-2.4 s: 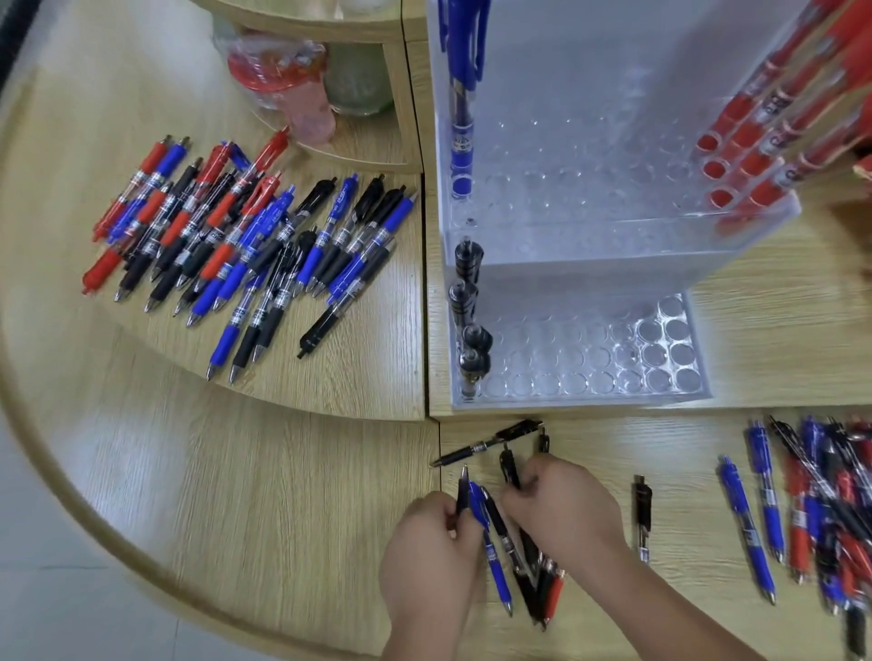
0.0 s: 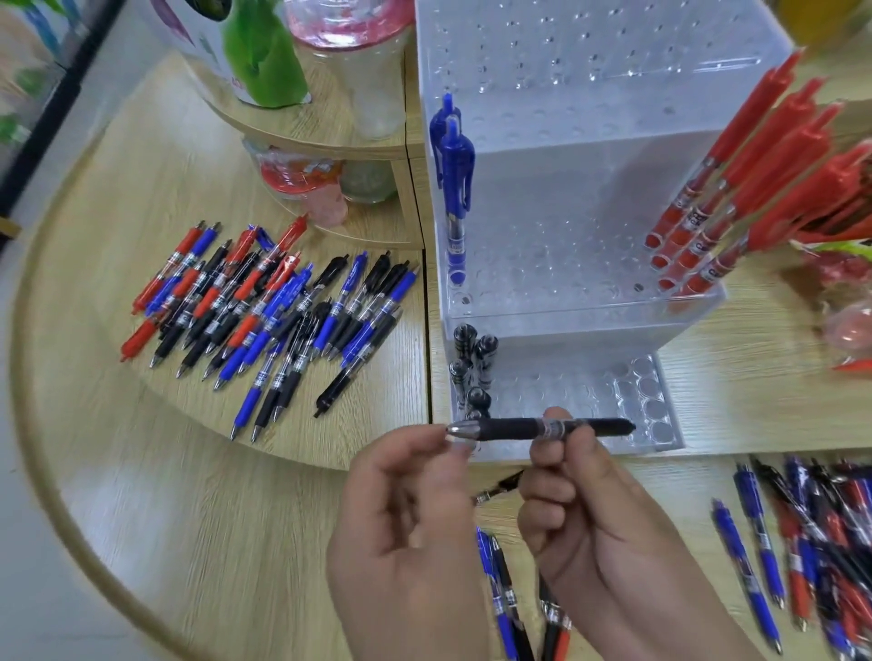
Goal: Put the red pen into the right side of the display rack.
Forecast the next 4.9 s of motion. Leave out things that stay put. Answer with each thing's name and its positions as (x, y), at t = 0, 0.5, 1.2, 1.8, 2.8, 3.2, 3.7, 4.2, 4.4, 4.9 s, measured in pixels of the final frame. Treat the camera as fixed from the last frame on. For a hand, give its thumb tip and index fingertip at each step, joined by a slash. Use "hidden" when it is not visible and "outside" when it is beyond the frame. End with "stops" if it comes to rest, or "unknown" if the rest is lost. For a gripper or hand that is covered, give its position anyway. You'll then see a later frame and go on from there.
black gel pen: (541, 428) (593, 364) (489, 375) (490, 367) stops
black gel pen: (496, 489) (496, 489) (496, 489) (496, 488) (456, 524) (513, 468) (516, 444) (507, 429) (498, 429) (489, 418)
black gel pen: (510, 597) (510, 597) (510, 597) (512, 609) (646, 544) (588, 405) (503, 415) (490, 395) stops
left hand: (465, 480)/(474, 449) (452, 435)/(464, 396) (454, 436)/(461, 395) (483, 532)/(481, 506) (487, 524)/(499, 520) (513, 460)/(508, 432) (497, 450)/(497, 440) (501, 443)/(491, 446) (499, 447)/(492, 450) (460, 533)/(453, 540)
right hand: (430, 466)/(436, 431) (586, 370)/(579, 361) (495, 387)/(517, 396) (508, 577)/(513, 554) (707, 589)/(631, 538) (529, 420)/(511, 398) (529, 434)/(515, 424) (510, 418)/(502, 407) (510, 414)/(504, 410) (589, 552)/(580, 555)

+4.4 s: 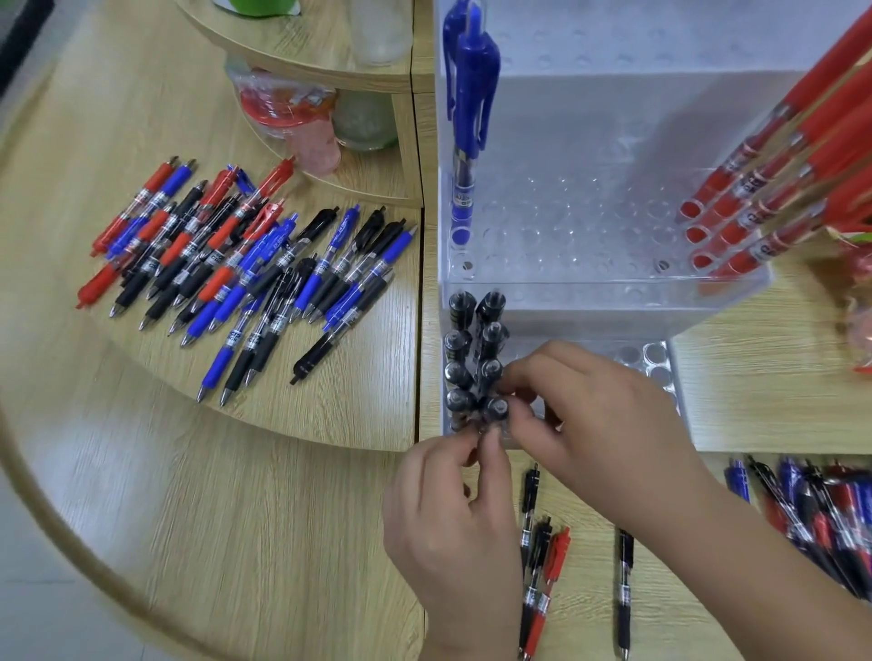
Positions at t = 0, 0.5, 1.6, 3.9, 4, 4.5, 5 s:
black gel pen: (527, 521) (527, 521) (572, 513) hidden (526, 333) (538, 346) (526, 361)
black gel pen: (533, 583) (533, 583) (661, 513) (553, 303) (550, 305) (521, 316) (529, 327)
left hand: (492, 431)/(483, 433) (441, 515)/(433, 523) (581, 529)/(579, 501) unknown
right hand: (507, 396)/(500, 391) (576, 544)/(566, 546) (639, 535)/(655, 499) (553, 321)/(538, 313) (552, 323)/(538, 315) (548, 339)/(531, 338) (595, 385)/(578, 372)

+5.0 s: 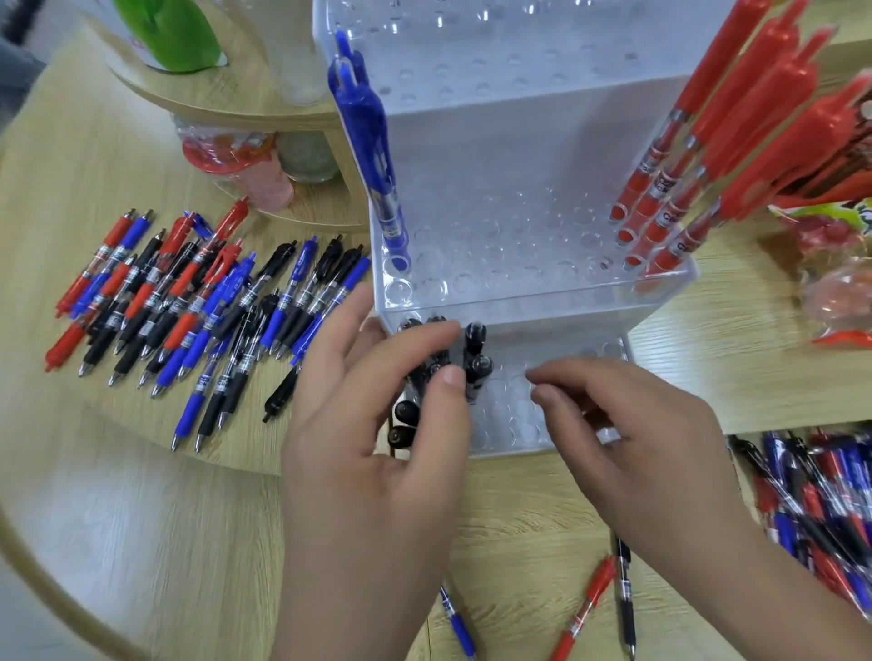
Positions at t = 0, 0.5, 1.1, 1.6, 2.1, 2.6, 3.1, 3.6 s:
blue gel pen: (452, 613) (452, 613) (484, 599) (677, 527) (322, 16) (279, 40) (332, 149) (317, 148)
red gel pen: (582, 611) (582, 611) (584, 608) (678, 566) (818, 125) (660, 83) (737, 34) (690, 40)
left hand: (464, 379)/(474, 328) (436, 585)/(422, 596) (453, 563)/(445, 564) (566, 548)/(569, 521) (386, 183)/(363, 190) (356, 143)/(368, 83) (384, 212)/(375, 177) (376, 172)/(295, 74)
right hand: (545, 393)/(529, 382) (581, 630)/(586, 631) (568, 589)/(580, 605) (650, 600)/(655, 567) (723, 237)/(758, 183) (652, 99)/(632, 100) (629, 61)/(678, 93) (650, 57)/(678, 39)

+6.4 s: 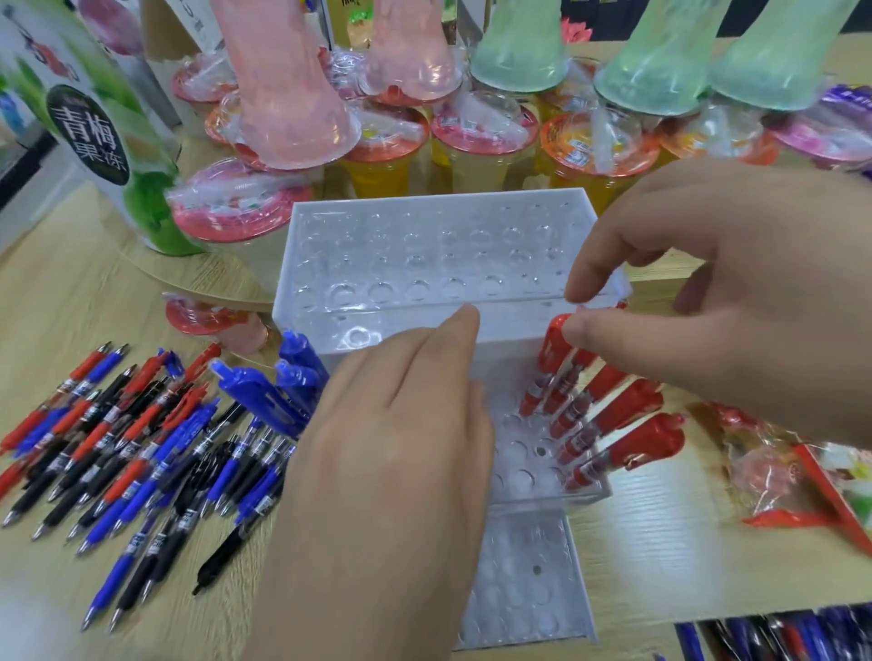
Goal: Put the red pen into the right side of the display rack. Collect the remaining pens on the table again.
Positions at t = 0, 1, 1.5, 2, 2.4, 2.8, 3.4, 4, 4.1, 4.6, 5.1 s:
black gel pen: hidden outside outside (503, 660) (435, 585) (425, 580) hidden hidden hidden hidden hidden
left hand: (466, 394)/(472, 319) outside outside outside/(312, 628) outside/(359, 599) outside/(361, 597) outside unknown
right hand: (645, 301)/(540, 326) outside outside unknown

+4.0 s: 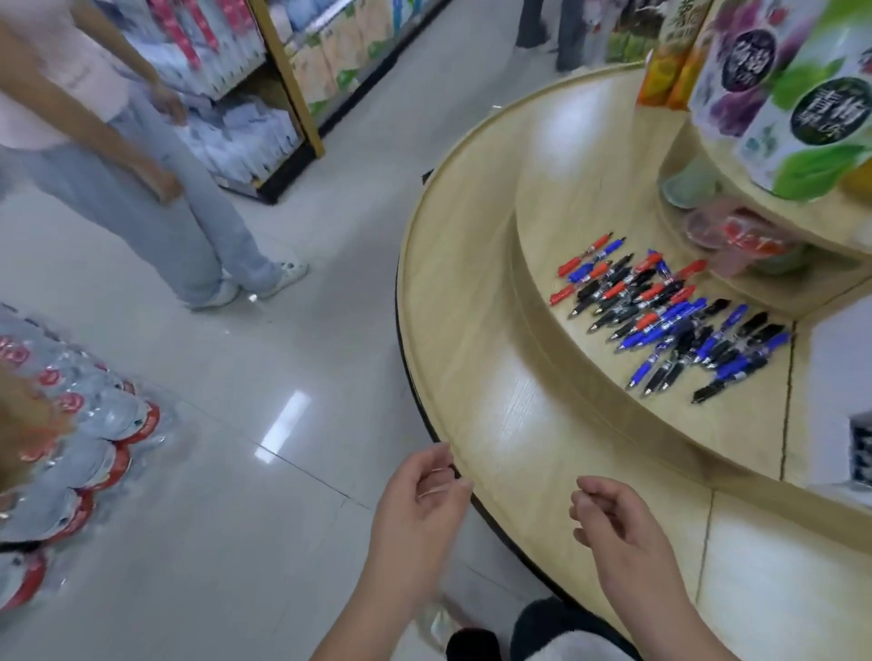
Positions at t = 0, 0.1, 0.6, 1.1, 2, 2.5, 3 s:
bunch of red, blue and black pens: (665, 316) (665, 316) (665, 316) (665, 316) (627, 264) (622, 237) (600, 223)
left hand: (466, 481)/(456, 448) (451, 445)/(443, 412) (465, 288)/(471, 269) (588, 260)/(596, 210) (618, 261)/(650, 250) (624, 229)/(650, 214) (604, 218)/(620, 223)
right hand: (577, 501)/(572, 489) (564, 483)/(560, 470) (514, 338)/(518, 329) (635, 324)/(670, 325) (635, 261)/(665, 263) (625, 226)/(657, 222) (593, 214)/(621, 196)

